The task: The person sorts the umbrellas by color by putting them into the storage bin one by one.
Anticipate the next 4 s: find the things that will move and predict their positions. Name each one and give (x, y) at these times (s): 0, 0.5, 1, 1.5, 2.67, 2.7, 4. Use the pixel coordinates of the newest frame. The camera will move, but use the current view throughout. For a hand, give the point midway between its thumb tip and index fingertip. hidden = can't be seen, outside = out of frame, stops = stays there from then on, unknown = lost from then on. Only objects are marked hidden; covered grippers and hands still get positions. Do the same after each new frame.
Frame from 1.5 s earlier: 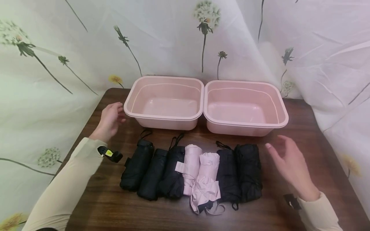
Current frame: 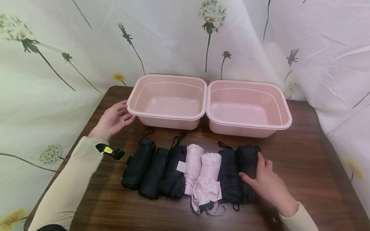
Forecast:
black folded umbrella: (249, 173) (249, 173) (251, 173) (256, 171) (266, 150) (267, 148) (253, 106)
right hand: (243, 164) (244, 163) (246, 163) (252, 158) (265, 136) (265, 136) (248, 100)

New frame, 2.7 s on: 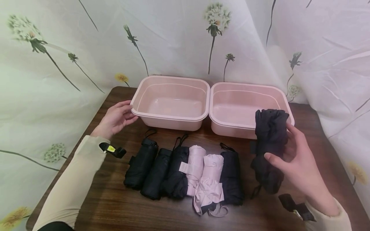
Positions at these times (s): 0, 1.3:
black folded umbrella: (271, 150) (258, 108)
right hand: (268, 137) (252, 102)

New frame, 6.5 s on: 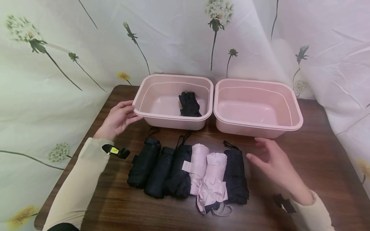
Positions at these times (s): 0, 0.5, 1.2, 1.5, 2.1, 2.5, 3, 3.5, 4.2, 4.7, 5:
black folded umbrella: (236, 177) (236, 177) (234, 176) (234, 176) (235, 177) (236, 176) (240, 173) (250, 167) (258, 157) (262, 141) (261, 132)
right hand: (244, 146) (229, 161) (226, 163) (226, 163) (228, 163) (230, 163) (236, 159) (245, 154) (253, 146) (256, 137) (256, 129)

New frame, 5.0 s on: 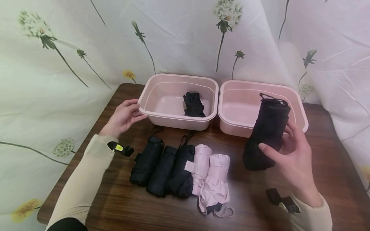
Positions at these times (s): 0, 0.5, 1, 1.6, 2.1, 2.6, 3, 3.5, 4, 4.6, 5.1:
black folded umbrella: (267, 134) (267, 119) (259, 102) (238, 95) (220, 92) (207, 89) (199, 92) (195, 94) (193, 93) (189, 93) (168, 106)
right hand: (262, 131) (264, 115) (252, 102) (235, 89) (217, 89) (202, 87) (194, 89) (190, 91) (189, 90) (187, 90) (190, 94)

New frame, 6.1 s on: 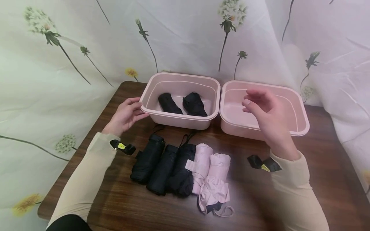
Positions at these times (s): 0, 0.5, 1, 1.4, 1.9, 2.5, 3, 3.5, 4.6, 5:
right hand: (237, 98) (252, 114) (238, 134) (222, 147) (215, 158) (212, 161) (213, 161) (214, 162) (217, 163) (216, 165)

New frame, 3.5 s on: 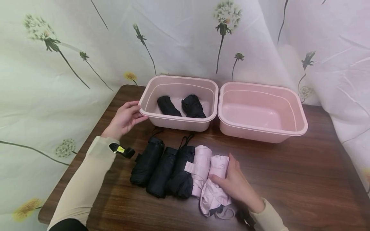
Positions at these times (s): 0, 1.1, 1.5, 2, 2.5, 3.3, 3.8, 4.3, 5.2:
pink folded umbrella: (216, 185) (220, 182) (221, 181) (223, 176) (225, 172) (238, 164) (244, 157) (254, 149) (266, 120)
right hand: (213, 163) (216, 164) (215, 166) (217, 162) (220, 158) (236, 150) (241, 149) (249, 145) unknown

